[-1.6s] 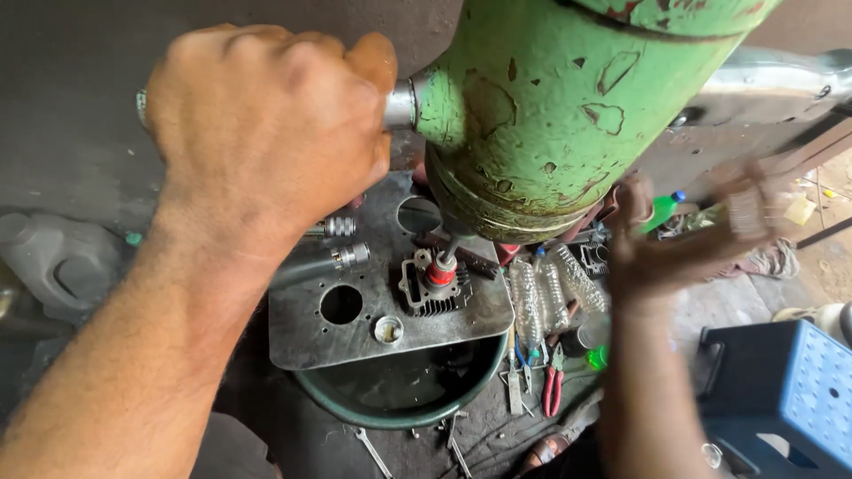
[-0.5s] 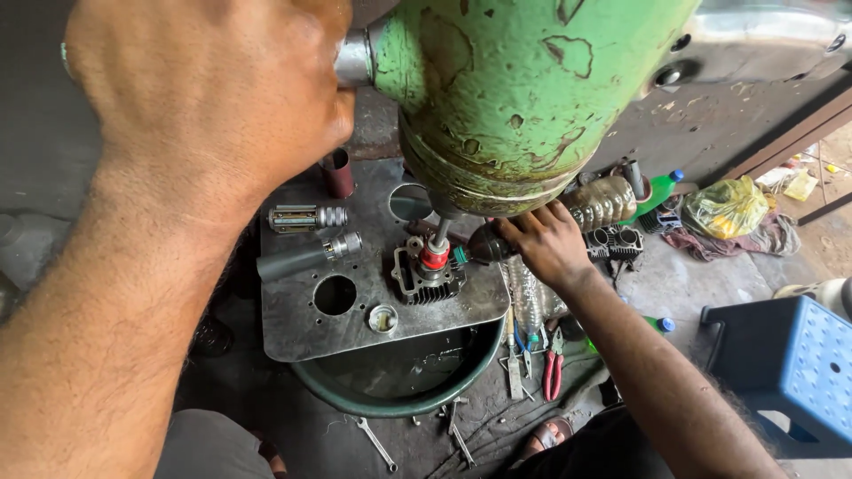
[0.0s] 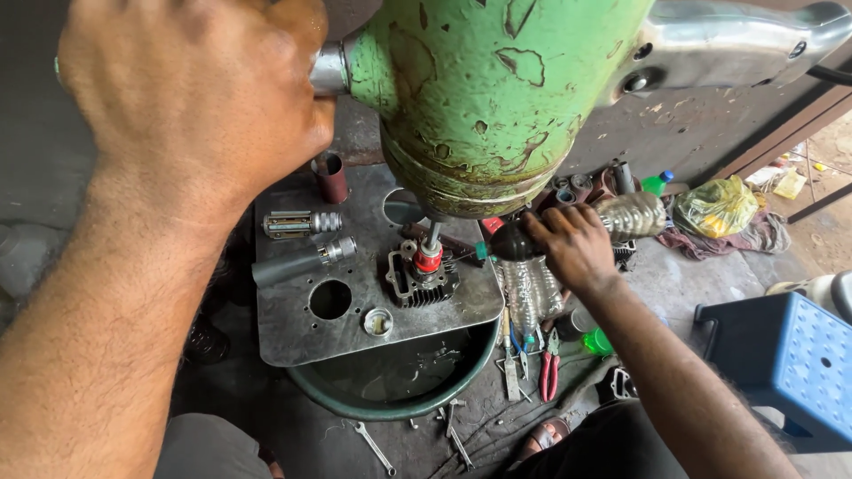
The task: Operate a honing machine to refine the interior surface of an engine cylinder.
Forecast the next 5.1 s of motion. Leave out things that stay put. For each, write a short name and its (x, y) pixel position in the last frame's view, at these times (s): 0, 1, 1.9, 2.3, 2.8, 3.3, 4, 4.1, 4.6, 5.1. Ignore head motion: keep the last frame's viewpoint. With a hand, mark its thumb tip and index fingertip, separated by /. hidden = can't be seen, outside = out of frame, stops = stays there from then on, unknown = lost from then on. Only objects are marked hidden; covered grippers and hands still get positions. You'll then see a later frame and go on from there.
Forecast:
green two-handled honing drill: (495, 73) (509, 60) (490, 70) (493, 81) (491, 95) (493, 115) (495, 70) (500, 68) (482, 92) (489, 121)
red cylindrical honing tool: (427, 258) (427, 258) (402, 260) (408, 264) (412, 261) (418, 261) (405, 266) (405, 266) (408, 256) (416, 267)
left hand: (270, 63)/(271, 62) (280, 110)/(290, 124) (258, 103)/(270, 115) (282, 126)/(287, 146) (289, 144)/(302, 169) (327, 164)/(329, 194) (308, 142)/(290, 123) (296, 137)/(283, 117) (275, 126)/(277, 127) (317, 160)/(322, 187)
right hand: (552, 237)/(526, 214) (514, 184)/(535, 158) (625, 61)/(643, 46) (609, 75)/(625, 65) (591, 97)/(602, 92) (565, 102)/(575, 100) (590, 71)/(615, 45) (608, 70)/(631, 56) (628, 120)/(628, 97) (571, 114)/(573, 92)

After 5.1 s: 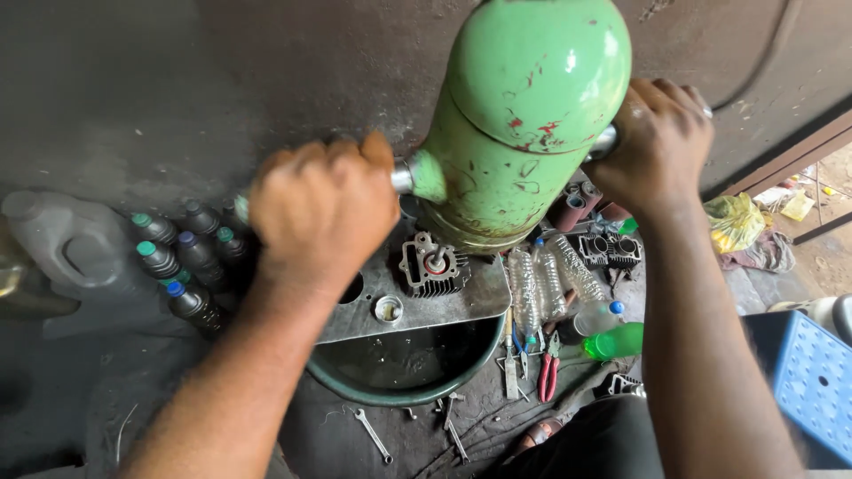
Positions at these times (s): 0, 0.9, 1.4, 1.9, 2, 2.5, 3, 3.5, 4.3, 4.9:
green two-handled honing drill: (519, 126) (525, 92) (525, 112) (539, 117) (547, 100) (521, 96) (518, 118) (551, 96) (547, 81) (527, 83)
red cylindrical honing tool: (437, 263) (426, 253) (433, 252) (426, 271) (424, 266) (421, 257) (429, 256) (426, 261) (439, 240) (439, 240)
left hand: (353, 155)/(356, 181) (347, 127)/(326, 92) (354, 113)/(343, 114) (380, 170)/(377, 177) (364, 162)/(360, 159) (342, 121)/(334, 83) (371, 152)/(356, 138) (398, 136)/(375, 124) (341, 57)/(352, 59) (344, 70)/(346, 48)
right hand: (597, 125)/(601, 103) (645, 117)/(666, 109) (639, 135)/(645, 123) (586, 119)/(614, 109) (597, 107)/(635, 95) (650, 127)/(663, 117) (603, 118)/(619, 120) (620, 105)/(652, 61) (509, 203)/(507, 186) (530, 232)/(512, 220)

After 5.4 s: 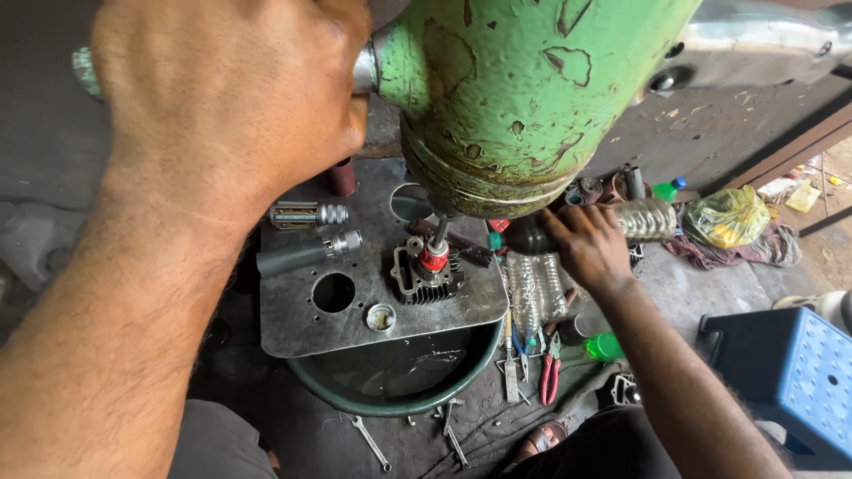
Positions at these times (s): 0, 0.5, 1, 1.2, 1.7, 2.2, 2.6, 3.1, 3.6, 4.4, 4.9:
green two-handled honing drill: (519, 73) (555, 75) (560, 76) (559, 67) (551, 75) (545, 69) (529, 75) (508, 83) (509, 106) (510, 127) (509, 101)
red cylindrical honing tool: (434, 258) (434, 258) (434, 258) (432, 247) (409, 271) (400, 271) (391, 271) (381, 275) (407, 284) (444, 289) (419, 299)
left hand: (304, 59)/(303, 46) (327, 75)/(326, 87) (321, 82)/(321, 92) (327, 60)/(329, 78) (368, 110)/(335, 103) (341, 76)/(311, 102) (336, 106)/(316, 115) (309, 123)/(310, 128) (323, 143)/(324, 159) (360, 157)/(351, 206) (358, 127)/(333, 149)
right hand: (561, 231)/(541, 209) (526, 187)/(536, 171) (504, 225)/(503, 210) (428, 283)/(429, 235) (428, 266)/(467, 220) (627, 63)/outside (636, 58)/(657, 15) (622, 90)/(648, 70) (608, 93)/(623, 89) (573, 125)/(584, 98) (597, 111)/(613, 85)

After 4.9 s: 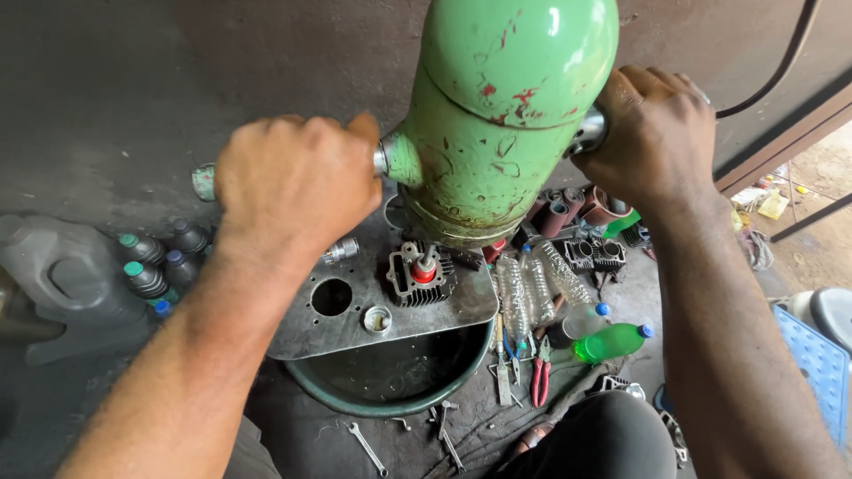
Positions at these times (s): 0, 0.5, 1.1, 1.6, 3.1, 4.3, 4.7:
green two-handled honing drill: (499, 113) (518, 97) (511, 95) (480, 109) (502, 94) (526, 95) (520, 98)
red cylindrical honing tool: (423, 270) (419, 263) (411, 259) (418, 261) (414, 271) stops
left hand: (366, 137)/(344, 157) (342, 133)/(344, 138) (305, 118)/(314, 128) (317, 128)/(308, 128) (369, 151)/(332, 118) (350, 142)/(352, 167) (355, 148)/(355, 167)
right hand: (579, 122)/(593, 99) (586, 92)/(613, 62) (626, 99)/(649, 89) (620, 129)/(623, 117) (594, 114)/(611, 80) (575, 99)/(595, 67) (567, 114)/(586, 73)

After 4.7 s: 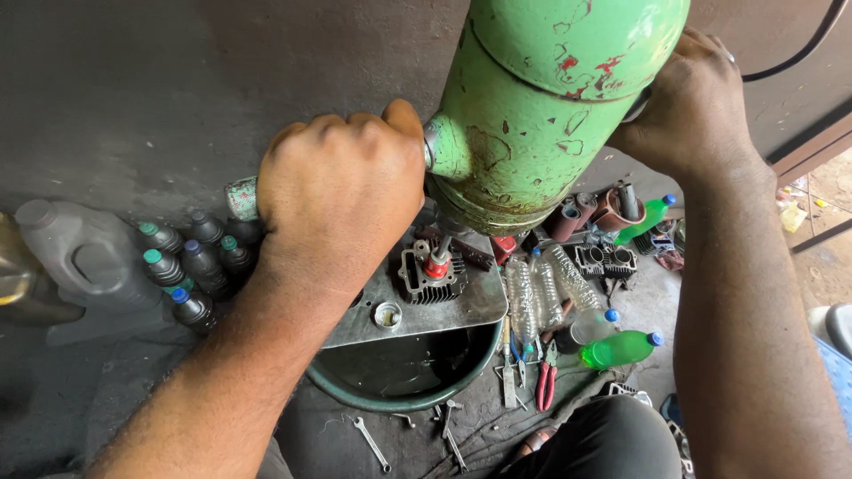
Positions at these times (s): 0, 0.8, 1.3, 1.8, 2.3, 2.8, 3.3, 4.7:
green two-handled honing drill: (543, 96) (511, 104) (540, 37) (524, 80) stops
red cylindrical honing tool: (437, 265) (434, 284) (419, 281) (408, 278) (399, 276) (351, 317) (314, 339) (314, 339)
teal-capped plastic bottle of dark liquid: hidden hidden (461, 183) hidden hidden hidden (586, 348) (635, 336)
left hand: (377, 141)/(378, 160) (377, 82)/(373, 83) (425, 83)/(433, 3) (448, 312)/(439, 245) (391, 308)/(374, 275) (337, 337)/(329, 309) (453, 341)/(451, 287) (453, 300)/(433, 252)
right hand: (586, 114)/(607, 73) (575, 255)/(645, 147) (417, 263)/(399, 232) (452, 277)/(446, 247) (500, 217)/(537, 193) (563, 213)/(559, 199) (562, 326)/(545, 297) (543, 320)/(542, 307)

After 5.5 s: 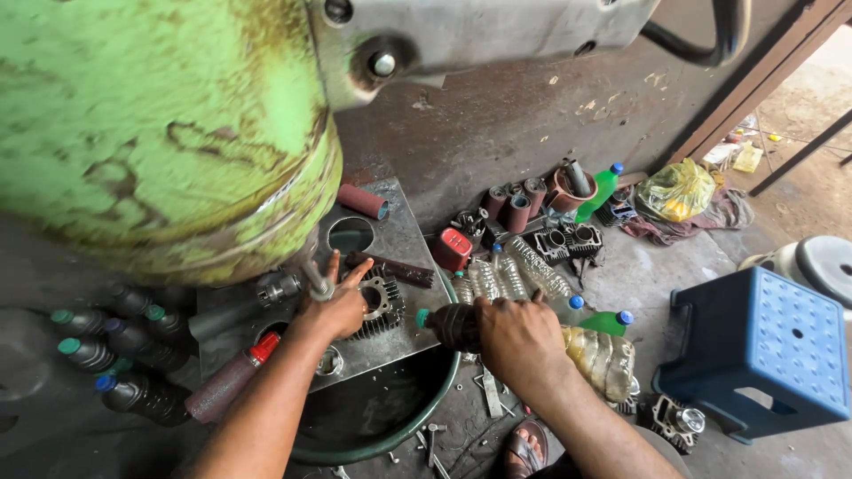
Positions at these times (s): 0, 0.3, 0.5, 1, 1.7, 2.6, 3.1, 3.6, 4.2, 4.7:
teal-capped plastic bottle of dark liquid: (530, 345) (529, 348) (526, 345) (523, 343) (488, 336) (510, 328) (513, 338) (514, 335) (489, 273) (502, 268)
small silver piston: (328, 362) (328, 362) (328, 362) (328, 362) (322, 313) (353, 289) (356, 304) (353, 317) (351, 260) (374, 291)
left hand: (345, 314)/(352, 325) (344, 310)/(346, 315) (343, 308)/(346, 318) (355, 305)/(355, 313) (338, 326)/(331, 295) (366, 305)/(360, 270) (344, 260)/(370, 274) (383, 300)/(367, 308) (358, 274)/(369, 258) (381, 307)/(379, 269)
right hand: (495, 328)/(488, 310) (496, 334)/(491, 315) (494, 327)/(487, 307) (493, 327)/(487, 307) (459, 328)/(451, 304) (482, 317)/(473, 290) (488, 326)/(480, 302) (483, 320)/(480, 310) (467, 298)/(488, 256) (483, 290)/(508, 248)

